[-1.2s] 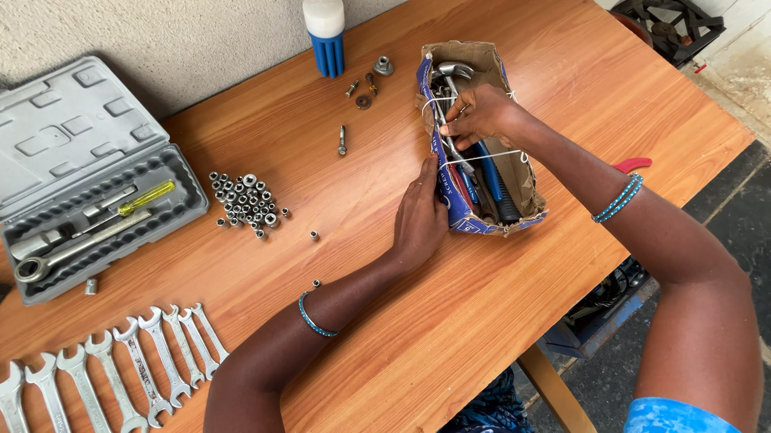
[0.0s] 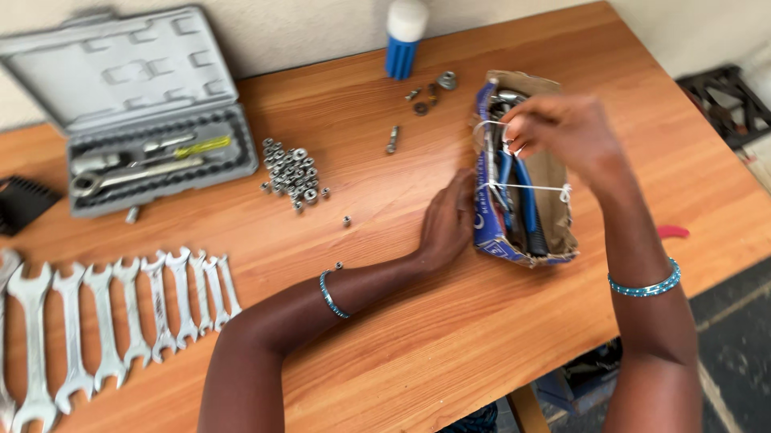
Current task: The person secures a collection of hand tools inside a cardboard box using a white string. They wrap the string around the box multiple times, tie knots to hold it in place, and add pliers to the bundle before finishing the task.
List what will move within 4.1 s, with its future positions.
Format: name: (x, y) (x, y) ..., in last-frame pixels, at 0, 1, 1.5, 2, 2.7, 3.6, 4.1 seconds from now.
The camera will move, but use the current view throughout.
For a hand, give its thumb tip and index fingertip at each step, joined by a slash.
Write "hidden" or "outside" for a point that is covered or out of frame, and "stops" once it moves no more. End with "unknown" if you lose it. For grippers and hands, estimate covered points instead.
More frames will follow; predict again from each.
left hand: (461, 206)/(467, 170) (456, 214)/(471, 186) (458, 211)/(472, 187) (461, 210)/(471, 182) (458, 210)/(472, 180) (464, 207)/(474, 179) (460, 156)/(461, 134)
right hand: (517, 120)/(506, 118) (419, 95)/(406, 86) (503, 124)/(509, 126) (517, 152)/(523, 149) (432, 99)/(435, 89) (519, 95)/(526, 91) (563, 92)/(558, 89)

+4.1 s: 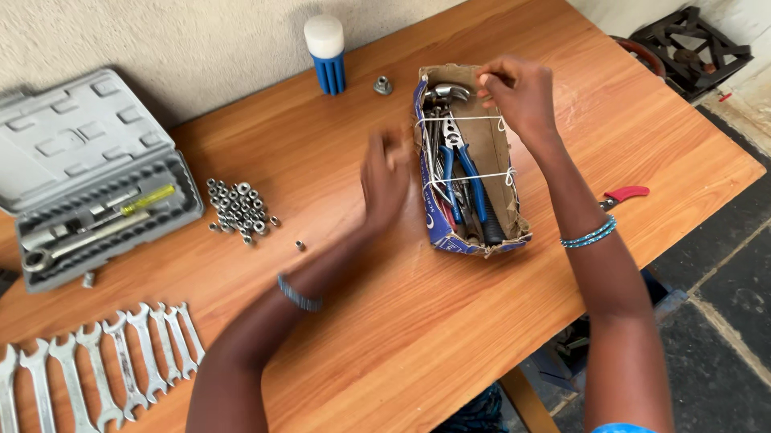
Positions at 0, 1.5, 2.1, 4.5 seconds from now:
red-handled pliers: (619, 197) (619, 197) (619, 197) (345, 275)
left hand: (398, 158)/(394, 135) (486, 88)/(489, 85) (480, 94)/(480, 84) outside
right hand: (485, 75)/(479, 72) (573, 53)/(574, 54) (573, 58)/(573, 59) (352, 302)/(308, 264)

